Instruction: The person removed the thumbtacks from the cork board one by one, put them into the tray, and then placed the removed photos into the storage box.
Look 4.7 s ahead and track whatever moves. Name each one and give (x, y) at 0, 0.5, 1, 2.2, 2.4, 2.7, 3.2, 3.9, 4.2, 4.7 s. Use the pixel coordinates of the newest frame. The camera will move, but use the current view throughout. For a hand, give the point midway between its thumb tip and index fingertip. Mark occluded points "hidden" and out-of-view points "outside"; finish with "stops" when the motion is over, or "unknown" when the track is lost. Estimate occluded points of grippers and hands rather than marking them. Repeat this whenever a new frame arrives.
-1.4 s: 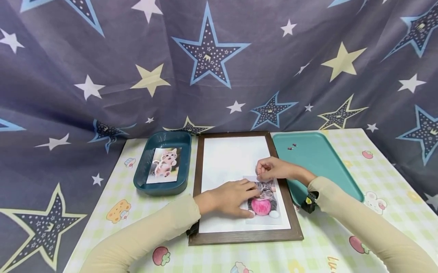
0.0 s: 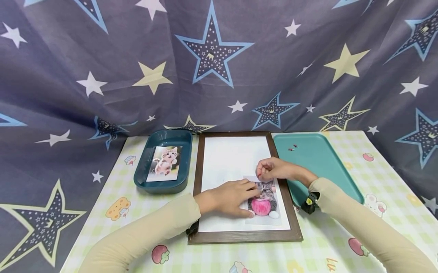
red thumbtack: (259, 174) (260, 174) (260, 174) (257, 172) (256, 171) (257, 168) (264, 162) (285, 151) (292, 149) (296, 151)
right hand: (254, 177) (254, 177) (255, 175) (251, 173) (251, 173) (252, 170) (257, 162) (278, 150) (286, 149) (289, 151)

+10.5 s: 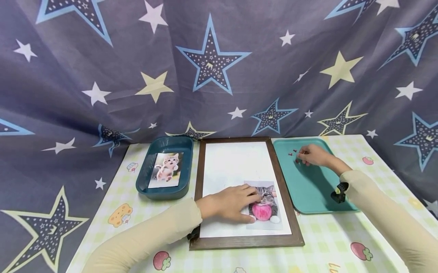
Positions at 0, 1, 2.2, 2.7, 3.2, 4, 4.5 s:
right hand: (291, 157) (268, 159) (259, 171) (258, 173) (256, 174) (256, 176) (261, 177)

